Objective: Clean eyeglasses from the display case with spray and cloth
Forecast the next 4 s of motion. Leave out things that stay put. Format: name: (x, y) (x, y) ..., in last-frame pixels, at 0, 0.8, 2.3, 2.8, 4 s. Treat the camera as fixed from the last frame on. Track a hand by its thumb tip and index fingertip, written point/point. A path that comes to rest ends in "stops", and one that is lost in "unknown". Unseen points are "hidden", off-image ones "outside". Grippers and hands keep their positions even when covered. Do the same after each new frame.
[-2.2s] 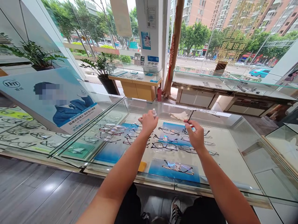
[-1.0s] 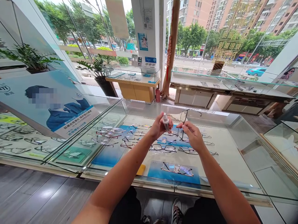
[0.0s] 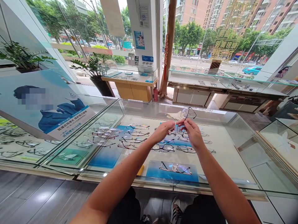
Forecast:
small white spray bottle: (176, 128) (156, 114) (155, 117) stops
thin black-framed eyeglasses: (186, 121) (191, 119) (203, 115) stops
beige cleaning cloth: (177, 116) (177, 116) (185, 117) (183, 116) (174, 111)
left hand: (174, 122)/(172, 131) (159, 116)/(158, 116) (177, 120)/(179, 116) (176, 120)/(175, 116) (171, 100)/(169, 99)
right hand: (184, 121)/(179, 125) (191, 118)/(185, 120) (201, 112)/(195, 114) stops

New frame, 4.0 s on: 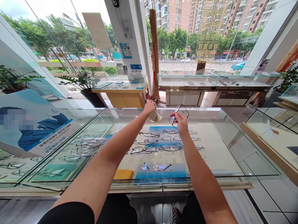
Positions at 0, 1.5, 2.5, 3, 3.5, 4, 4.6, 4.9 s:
thin black-framed eyeglasses: (179, 115) (153, 133) (154, 144) (162, 136) (167, 128) (155, 123) (150, 128) (150, 128)
beige cleaning cloth: (155, 114) (140, 157) (128, 169) (131, 156) (123, 131) (138, 127) (141, 130) (140, 128)
left hand: (154, 104)/(153, 103) (139, 143)/(147, 137) (125, 156)/(135, 148) (121, 143)/(126, 142) (123, 117)/(128, 116) (145, 121)/(149, 121) (148, 121)/(143, 126) (148, 122)/(151, 126)
right hand: (175, 113)/(171, 116) (155, 133)/(150, 137) (154, 140)/(150, 142) (163, 135)/(158, 138) (166, 123)/(163, 127) (154, 120)/(152, 125) (149, 128)/(147, 135) (149, 130)/(147, 136)

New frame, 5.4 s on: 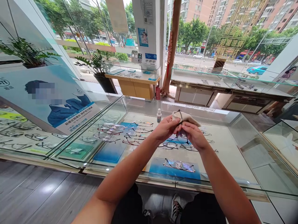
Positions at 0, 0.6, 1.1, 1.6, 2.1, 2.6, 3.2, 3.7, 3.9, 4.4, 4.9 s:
thin black-framed eyeglasses: (182, 125) (180, 125) (180, 125) (180, 124) (189, 120) stops
beige cleaning cloth: (183, 118) (182, 118) (177, 121) (176, 121) (176, 120) (186, 136) (187, 135) (183, 136) (182, 135) (182, 132) (187, 134)
left hand: (183, 119)/(179, 123) (179, 118)/(180, 117) (176, 114)/(178, 121) (180, 117)/(178, 121) (174, 111)/(178, 116) (186, 122)/(189, 131) (189, 131)/(189, 130) (185, 122)/(185, 129) (186, 124)/(186, 128) (188, 125)/(188, 123) (190, 130)/(187, 129)
right hand: (182, 125)/(179, 132) (182, 124)/(178, 129) (180, 126)/(178, 132) (179, 127)/(177, 132) (191, 119)/(185, 122) (189, 118)/(183, 122) (189, 118)/(183, 120) (186, 121)/(187, 123) (186, 121)/(187, 124) (186, 121)/(187, 123) (188, 119)/(188, 121)

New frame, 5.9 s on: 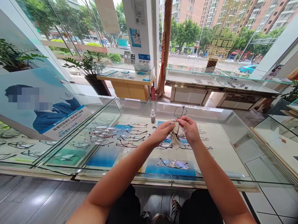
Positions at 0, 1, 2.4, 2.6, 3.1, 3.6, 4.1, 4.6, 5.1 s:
thin black-framed eyeglasses: (179, 119) (179, 119) (193, 115) (193, 116) (191, 120) (185, 108) (185, 82) (182, 86) (192, 84)
beige cleaning cloth: (176, 134) (175, 133) hidden (179, 120) stops
right hand: (179, 120)/(179, 122) (178, 121)/(178, 121) (194, 114)/(194, 115) (195, 115)/(194, 117) (195, 121)/(192, 122) (204, 108)/(192, 112) (209, 98)/(212, 74) (193, 99)/(200, 82) (200, 96)/(208, 82)

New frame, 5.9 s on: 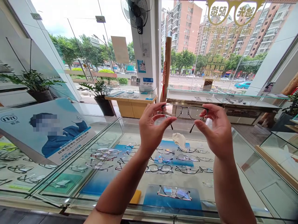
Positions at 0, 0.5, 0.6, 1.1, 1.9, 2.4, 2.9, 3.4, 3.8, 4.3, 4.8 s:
thin black-framed eyeglasses: (185, 113) (186, 113) (186, 113) (185, 112) (187, 111) (183, 109) (181, 110) (178, 110) (176, 110) (179, 112) (179, 111)
left hand: (176, 117)/(168, 105) (177, 119)/(169, 106) (177, 119)/(169, 106) (177, 119)/(167, 105) (175, 116)/(167, 103) (176, 116)/(162, 101) (174, 114)/(162, 100) (174, 115)/(158, 101) (174, 116)/(157, 101) (176, 116)/(160, 101) (177, 118)/(160, 100)
right hand: (194, 121)/(203, 106) (195, 121)/(203, 108) (195, 120)/(205, 107) (194, 119)/(206, 107) (198, 118)/(209, 106) (195, 116)/(202, 102) (190, 118)/(199, 105) (190, 118)/(196, 104) (192, 117)/(195, 105) (201, 111)/(198, 108) (200, 111)/(196, 109)

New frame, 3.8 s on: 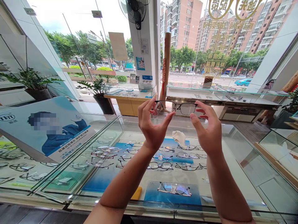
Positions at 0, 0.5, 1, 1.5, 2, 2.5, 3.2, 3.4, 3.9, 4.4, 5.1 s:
thin black-framed eyeglasses: (176, 108) (180, 109) (180, 108) (182, 110) (185, 117) (172, 130) (125, 146) (117, 142) (114, 144) (116, 142) (116, 142)
left hand: (173, 114)/(156, 99) (176, 114)/(159, 99) (177, 116)/(159, 98) (177, 115)/(165, 101) (174, 114)/(175, 106) (178, 123)/(184, 132) (81, 173)/(88, 169) (82, 173)/(79, 166) (84, 172)/(79, 165) (88, 166)/(83, 165) (154, 219)/(149, 214)
right hand: (192, 115)/(195, 102) (201, 109)/(198, 106) (199, 109)/(196, 107) (201, 108)/(197, 108) (199, 111)/(192, 109) (181, 129)/(178, 128) (127, 148)/(130, 149) (120, 141)/(122, 142) (116, 142)/(117, 143) (111, 150)/(115, 148) outside

